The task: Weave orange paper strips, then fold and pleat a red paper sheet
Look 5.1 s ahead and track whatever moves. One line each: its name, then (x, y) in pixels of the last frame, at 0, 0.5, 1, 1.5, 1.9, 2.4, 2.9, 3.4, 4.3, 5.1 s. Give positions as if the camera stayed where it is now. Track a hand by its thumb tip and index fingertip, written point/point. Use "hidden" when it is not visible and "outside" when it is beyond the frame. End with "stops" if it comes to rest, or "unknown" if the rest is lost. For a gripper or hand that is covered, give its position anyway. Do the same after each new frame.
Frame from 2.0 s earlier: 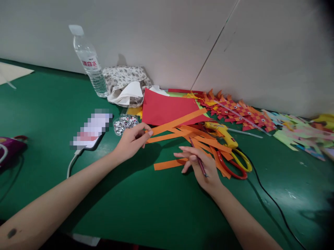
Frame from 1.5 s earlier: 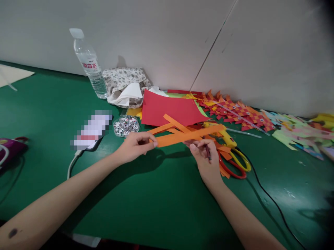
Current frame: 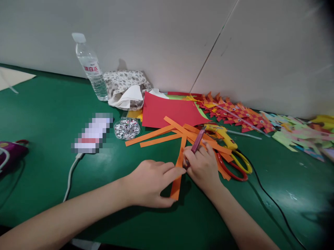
purple metal tweezers: (198, 141) (216, 154) (204, 161) (199, 154) (198, 156) (196, 157) (187, 157) (196, 155) (208, 152) (203, 151)
folded orange paper strip: (179, 169) (174, 151) (170, 156) (168, 160) stops
left hand: (174, 198)/(182, 174) (158, 148)/(162, 148) (158, 153)/(157, 155) (157, 157)/(157, 158) (158, 157)/(161, 158) (155, 159)/(160, 158) stops
right hand: (189, 156)/(183, 157) (190, 155)/(194, 155) (198, 157)/(189, 149) (193, 150)/(191, 155) (193, 152)/(192, 156) (188, 154)/(190, 158) (180, 156)/(182, 160) (189, 152)/(192, 155) (199, 147)/(205, 153) (197, 147)/(202, 152)

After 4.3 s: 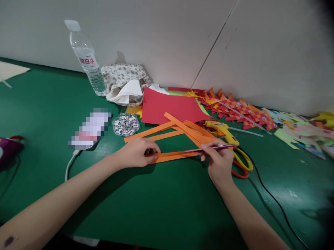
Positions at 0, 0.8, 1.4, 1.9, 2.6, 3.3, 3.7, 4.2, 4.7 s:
purple metal tweezers: (210, 149) (205, 148) (227, 144) (208, 149) (210, 146) (230, 144) (202, 149) (202, 148) (214, 144)
right hand: (201, 144)/(206, 149) (199, 144)/(204, 149) (217, 140)/(222, 144) (199, 146)/(205, 150) (203, 143)/(208, 147) (222, 139)/(228, 143) (199, 146)/(203, 150) (196, 145)/(201, 149) (208, 141)/(213, 146)

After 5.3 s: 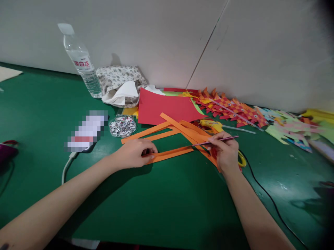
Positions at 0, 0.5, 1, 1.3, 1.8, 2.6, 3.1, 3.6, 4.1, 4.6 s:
purple metal tweezers: (216, 141) (219, 141) (220, 141) (226, 142) (187, 150) (194, 146) (207, 142) (222, 140) (187, 152) (197, 145)
right hand: (208, 139)/(213, 142) (211, 138)/(216, 142) (212, 137)/(217, 141) (217, 136)/(222, 141) (179, 149)/(184, 152) (188, 143)/(192, 146) (200, 139)/(205, 142) (214, 136)/(219, 140) (179, 150)/(183, 153) (191, 142)/(196, 145)

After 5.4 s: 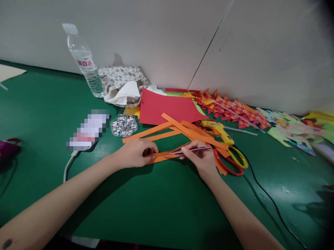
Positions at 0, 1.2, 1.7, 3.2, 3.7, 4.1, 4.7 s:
purple metal tweezers: (191, 151) (201, 150) (185, 154) (198, 149) (199, 149) (201, 148) (197, 150)
right hand: (183, 149)/(187, 152) (192, 146)/(197, 151) (176, 153)/(180, 155) (191, 147)/(196, 151) (192, 147)/(197, 151) (194, 145)/(199, 149) (192, 147)/(196, 150)

